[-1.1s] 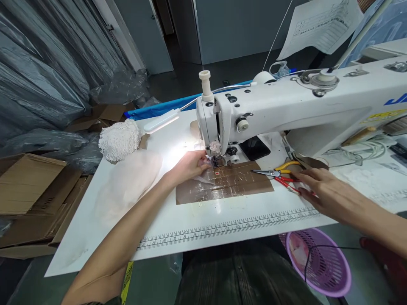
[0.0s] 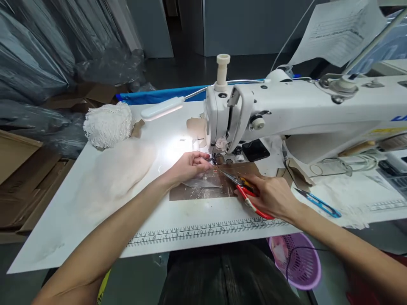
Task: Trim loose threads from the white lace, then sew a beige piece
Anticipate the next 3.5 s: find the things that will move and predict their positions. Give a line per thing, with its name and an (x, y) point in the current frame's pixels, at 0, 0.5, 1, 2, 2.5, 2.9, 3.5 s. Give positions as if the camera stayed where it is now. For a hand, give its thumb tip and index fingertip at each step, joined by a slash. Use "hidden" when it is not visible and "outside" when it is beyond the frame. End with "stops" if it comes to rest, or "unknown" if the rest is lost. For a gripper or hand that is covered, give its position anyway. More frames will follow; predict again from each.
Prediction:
red and yellow handled scissors: (244, 189) (229, 176) (221, 172) (257, 185) (260, 189) (236, 174) (225, 172)
sheer white lace piece: (202, 179) (202, 176) (201, 174) (200, 172) (200, 170) (205, 177) (204, 177)
left hand: (212, 168)/(212, 160) (209, 167)/(209, 158) (208, 166)/(208, 158) (201, 169)/(200, 157) (204, 163)/(201, 148) (212, 170)/(212, 153) (209, 169)/(209, 151)
right hand: (241, 191)/(243, 177) (227, 182)/(234, 170) (222, 179)/(232, 173) (264, 193)/(261, 176) (256, 191)/(249, 178) (229, 180)/(237, 170) (223, 178)/(230, 169)

